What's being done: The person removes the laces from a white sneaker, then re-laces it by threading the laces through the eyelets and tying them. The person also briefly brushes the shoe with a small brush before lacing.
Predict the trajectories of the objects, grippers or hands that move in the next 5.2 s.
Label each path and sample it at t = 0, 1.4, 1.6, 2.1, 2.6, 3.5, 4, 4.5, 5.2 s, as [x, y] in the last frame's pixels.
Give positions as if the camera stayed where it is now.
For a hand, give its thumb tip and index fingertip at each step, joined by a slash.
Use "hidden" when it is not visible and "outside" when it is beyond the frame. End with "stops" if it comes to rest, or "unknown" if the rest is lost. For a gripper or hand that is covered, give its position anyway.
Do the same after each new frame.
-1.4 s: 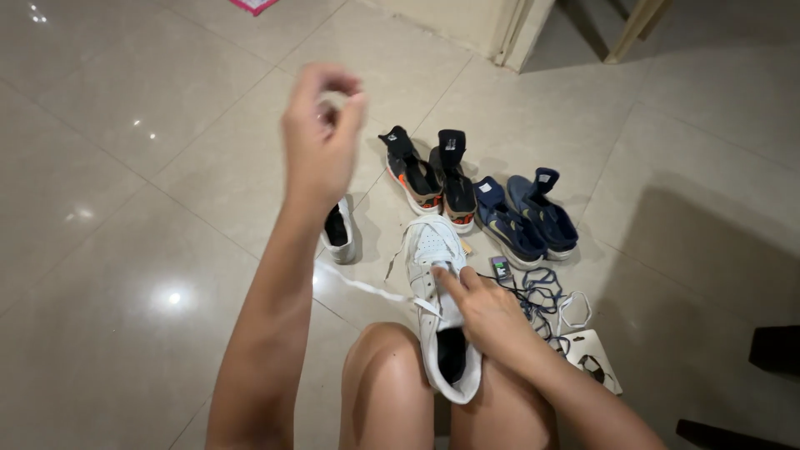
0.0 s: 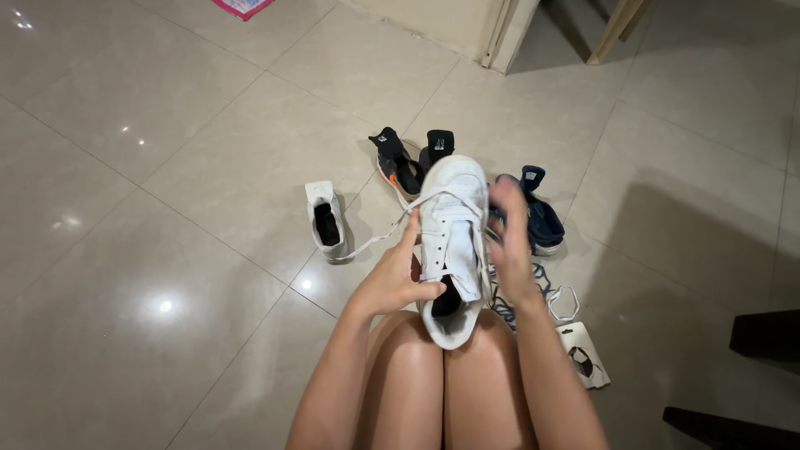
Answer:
white sneaker: [452, 247] [439, 252] [445, 252] [445, 233] [443, 235] [440, 231] [438, 234] [430, 233] [428, 241]
white shoelace: [419, 206] [417, 191] [464, 205] [438, 192] [419, 200] [422, 206] [431, 204] [401, 212] [422, 213]
left hand: [434, 292]/[408, 214] [483, 125]/[487, 122] [471, 153]/[482, 137] [442, 266]/[426, 233] [423, 261]/[419, 230] [425, 223]/[420, 209] [431, 205]/[424, 200] [399, 224]/[393, 217] [429, 280]/[400, 260]
right hand: [468, 253]/[482, 189] [437, 215]/[431, 204] [445, 218]/[438, 193] [453, 199]/[442, 194] [437, 219]/[437, 195] [436, 214]/[435, 201] [438, 211]/[437, 206] stops

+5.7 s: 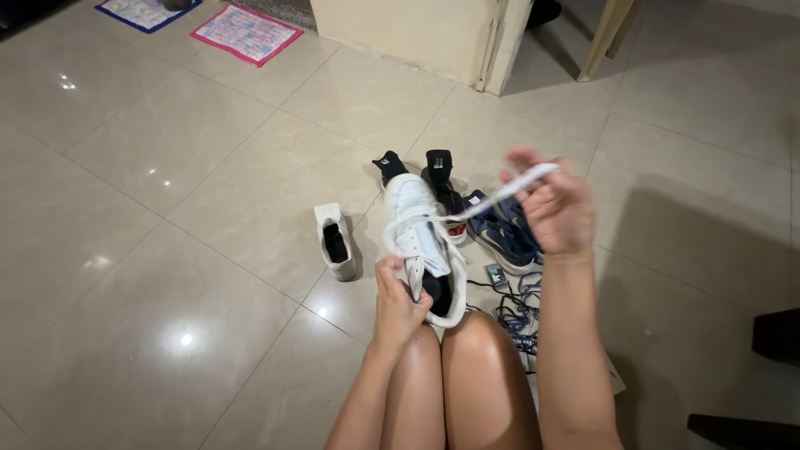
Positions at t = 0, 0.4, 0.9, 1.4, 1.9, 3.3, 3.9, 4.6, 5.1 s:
white sneaker: [425, 249] [428, 255] [428, 249] [424, 249] [422, 250] [431, 258] [425, 272] [413, 296] [406, 337]
white shoelace: [465, 212] [495, 256] [438, 227] [436, 225] [439, 221] [429, 217] [421, 242] [419, 277] [407, 291]
left hand: [421, 293]/[399, 261] [416, 291]/[391, 243] [414, 284]/[405, 237] [416, 285]/[406, 239] [417, 289]/[410, 241] [420, 291]/[414, 245] [403, 287]/[399, 253] [402, 318]/[405, 311] [382, 328]/[383, 312]
right hand: [552, 181]/[553, 183] [660, 183]/[643, 188] [434, 233]/[438, 227] [426, 235]/[428, 228] [426, 237]/[428, 226] [419, 146]/[421, 152] [417, 240]/[439, 224] [437, 307]/[429, 288] [418, 314]/[424, 314]

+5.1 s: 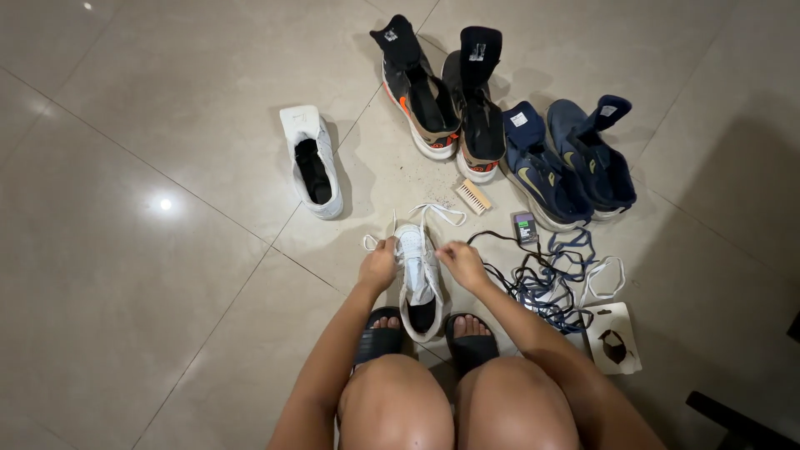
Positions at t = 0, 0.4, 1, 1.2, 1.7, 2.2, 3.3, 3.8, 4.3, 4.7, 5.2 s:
white sneaker: [419, 280] [419, 282] [420, 284] [420, 286] [404, 229] [400, 218] [406, 225] [404, 235] stops
white shoelace: [422, 219] [422, 220] [421, 219] [420, 223] [401, 183] [435, 121] [390, 174] [401, 191] [398, 193] [401, 194] [404, 195]
left hand: [390, 263]/[392, 244] [391, 261]/[392, 253] [386, 234]/[388, 234] [386, 224]/[385, 222] [383, 178]/[382, 169] [358, 128]/[353, 91] [402, 251]/[403, 247] [394, 266]/[405, 255] [397, 264]/[406, 258] [410, 248]/[405, 249] [412, 235]/[408, 240]
right hand: [435, 255]/[441, 252] [419, 272]/[430, 239] [422, 272]/[428, 249] [420, 260]/[426, 253] [422, 187]/[416, 185] [440, 115]/[443, 95] [432, 245]/[436, 233] [416, 219]/[423, 217] [419, 216]/[423, 218] [429, 213]/[429, 211] [417, 233]/[428, 222]

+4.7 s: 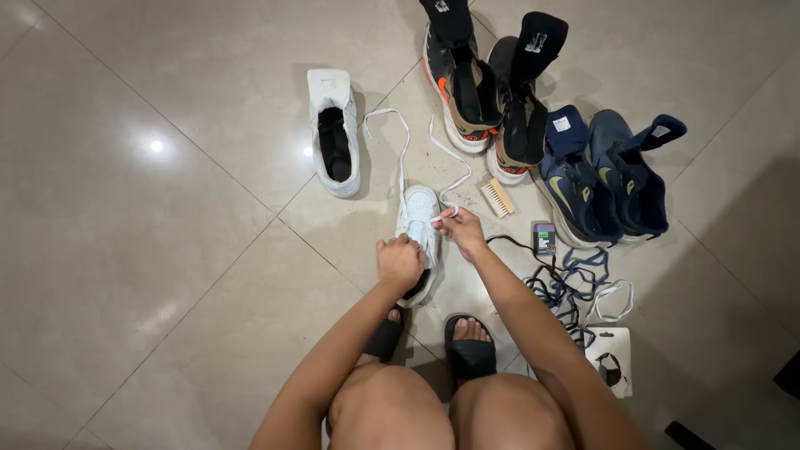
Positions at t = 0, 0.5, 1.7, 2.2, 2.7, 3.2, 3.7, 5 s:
left hand: [421, 255]/[415, 256] [424, 240]/[419, 245] [423, 232]/[422, 231] [423, 232]/[422, 233] [422, 230]/[420, 231] [425, 232]/[422, 234] [418, 230]/[420, 232] [419, 242]/[420, 240]
right hand: [443, 218]/[443, 215] [429, 239]/[441, 228] [431, 216]/[433, 220] [427, 222]/[435, 235] [431, 222]/[434, 226] [430, 219]/[437, 233] [435, 220]/[436, 219] [431, 240]/[437, 239]

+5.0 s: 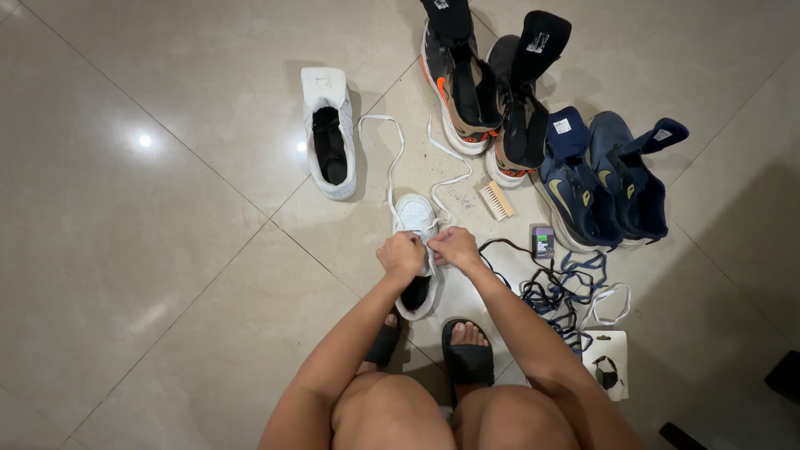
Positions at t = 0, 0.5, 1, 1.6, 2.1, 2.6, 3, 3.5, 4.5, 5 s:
white shoelace: [418, 202] [415, 202] [420, 207] [426, 206] [427, 204] [427, 204] [427, 204] [427, 204] [450, 216] [449, 217]
left hand: [417, 245]/[418, 243] [421, 243]/[423, 241] [424, 245]/[425, 241] [427, 264]/[431, 249] [419, 283]/[419, 267] [424, 275]/[424, 267] [415, 282]/[422, 276] [413, 277]/[427, 268] [407, 287]/[420, 279] [402, 217]/[392, 221]
right hand: [429, 243]/[435, 242] [434, 233]/[431, 231] [437, 234]/[441, 234] [450, 226]/[447, 221] [437, 261]/[445, 245] [438, 265]/[453, 220] [443, 252]/[463, 217] [439, 237]/[442, 235] [527, 129]/[511, 130] [542, 127]/[526, 125]

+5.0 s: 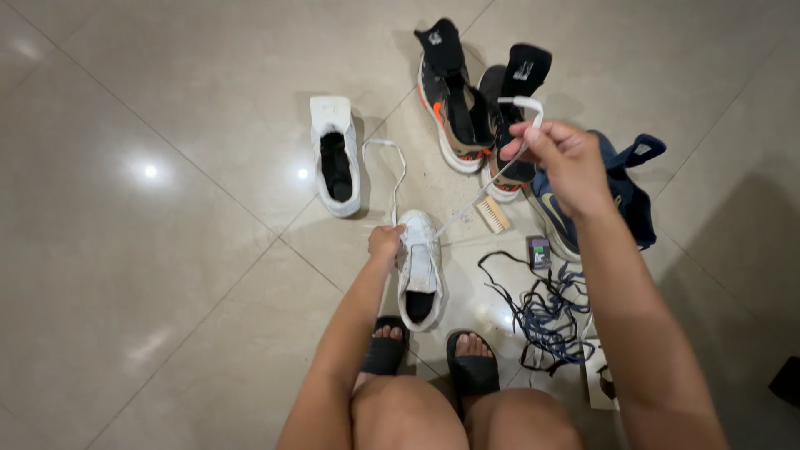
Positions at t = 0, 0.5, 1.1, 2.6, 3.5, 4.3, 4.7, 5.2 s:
white shoelace: [448, 222] [458, 217] [499, 270] [414, 206] [431, 204] [431, 204] [432, 202] [441, 224]
left hand: [404, 228]/[394, 233] [417, 213]/[421, 214] [503, 190]/[507, 183] [416, 227]/[416, 227] [416, 248]/[406, 235] [424, 282]/[414, 245] [430, 229]/[419, 228] [417, 182]/[425, 185]
right hand: [527, 131]/[513, 131] [531, 137]/[516, 135] [552, 203]/[548, 188] [437, 288]/[437, 285] [441, 298]/[440, 280] [461, 288]/[462, 277] [437, 229]/[442, 234] [464, 207]/[456, 204]

